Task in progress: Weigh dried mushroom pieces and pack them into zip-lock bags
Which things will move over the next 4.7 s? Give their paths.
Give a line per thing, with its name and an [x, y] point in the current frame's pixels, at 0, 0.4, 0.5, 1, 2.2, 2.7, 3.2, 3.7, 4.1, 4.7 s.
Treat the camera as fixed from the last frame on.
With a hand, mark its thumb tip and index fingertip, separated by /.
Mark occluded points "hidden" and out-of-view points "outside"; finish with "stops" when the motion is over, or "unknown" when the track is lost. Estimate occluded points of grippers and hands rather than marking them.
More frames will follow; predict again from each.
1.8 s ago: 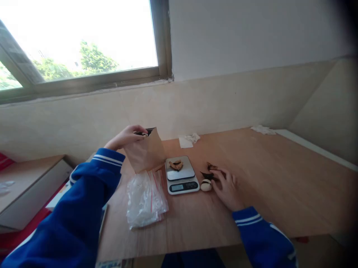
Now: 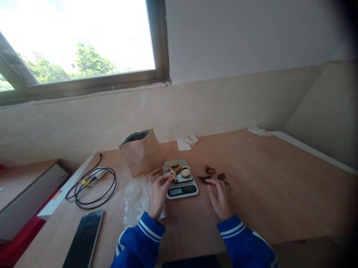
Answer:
pale round dried mushroom piece: [186, 173] [186, 173] [186, 173] [186, 173] [186, 173] [185, 173] [202, 173] [200, 170] stops
left hand: [173, 178]/[174, 177] [169, 182]/[172, 177] [167, 182]/[170, 178] [166, 185]/[171, 182] [150, 205]/[151, 196] [149, 206]/[153, 200] [148, 205]/[153, 202] stops
right hand: [210, 187]/[207, 181] [209, 187]/[207, 182] [209, 187]/[206, 183] [209, 187]/[206, 185] [209, 187]/[206, 186] [185, 177]/[181, 167] [204, 171]/[203, 165] [209, 184]/[205, 180] [205, 179]/[204, 180] [211, 175]/[209, 172]

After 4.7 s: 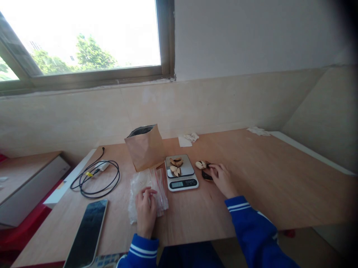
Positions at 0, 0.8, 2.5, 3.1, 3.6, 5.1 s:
reddish brown dried mushroom piece: [209, 166] [188, 161] [185, 164] stops
left hand: [151, 196]/[156, 194] [151, 196]/[156, 194] [149, 134]/[148, 137] unknown
right hand: [211, 170]/[209, 168] [191, 163]/[190, 160] [211, 175]/[209, 172] [211, 175]/[209, 172] [211, 175]/[210, 172] [188, 170]/[186, 168]

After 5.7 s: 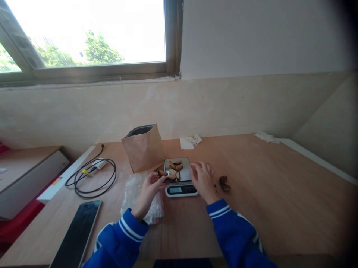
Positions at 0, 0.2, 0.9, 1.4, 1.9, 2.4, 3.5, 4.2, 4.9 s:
cream lobed dried mushroom piece: [173, 174] [172, 175] [197, 172] [217, 170] stops
dark pointed dried mushroom piece: [210, 184] [210, 184] [204, 180] [201, 178] [208, 181] [209, 181] [207, 182] [209, 186] [209, 186]
black and tan dried mushroom piece: [166, 176] [163, 175] [170, 177] [173, 176] [177, 172] [174, 173] stops
left hand: [166, 177]/[163, 176] [165, 177]/[161, 176] [171, 178]/[166, 177] [176, 177]/[177, 179] [179, 176]/[177, 175] [168, 174]/[165, 170] [145, 193]/[148, 193] stops
right hand: [192, 172]/[190, 167] [175, 181]/[174, 172] [204, 174]/[205, 166] [197, 178]/[195, 175] [213, 186]/[209, 179] [211, 190]/[208, 184] [210, 189]/[209, 178] [213, 192]/[209, 183] [212, 193]/[208, 182]

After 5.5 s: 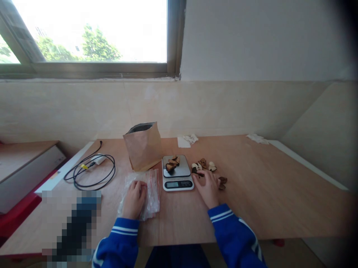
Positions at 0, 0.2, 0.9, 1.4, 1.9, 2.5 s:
dark pointed dried mushroom piece: [197, 173] [186, 169] [181, 166] stops
clear zip-lock bag with red seal: hidden hidden hidden hidden [141, 187] [145, 172]
left hand: [144, 187]/[147, 187] [144, 187]/[147, 187] [144, 187]/[147, 187] [145, 187]/[147, 187] [145, 184]/[147, 181] [151, 179]/[151, 168]
right hand: [196, 176]/[198, 173] [184, 169]/[185, 167] [197, 175]/[197, 166] [197, 177]/[197, 169] [197, 175]/[194, 171] [159, 179]/[155, 172]

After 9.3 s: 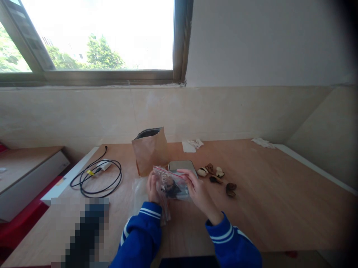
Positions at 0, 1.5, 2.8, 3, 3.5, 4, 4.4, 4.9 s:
clear zip-lock bag with red seal: [171, 184] [189, 193] [189, 195] stops
left hand: [154, 176]/[158, 169] [171, 181]/[175, 183] [172, 184]/[172, 183] [172, 184]/[172, 185] stops
right hand: [184, 177]/[177, 173] [211, 182]/[205, 183] [212, 185]/[206, 185] [211, 186]/[207, 185] [211, 186]/[208, 185] [209, 186]/[207, 185] [208, 187]/[206, 185] [206, 188]/[206, 186]

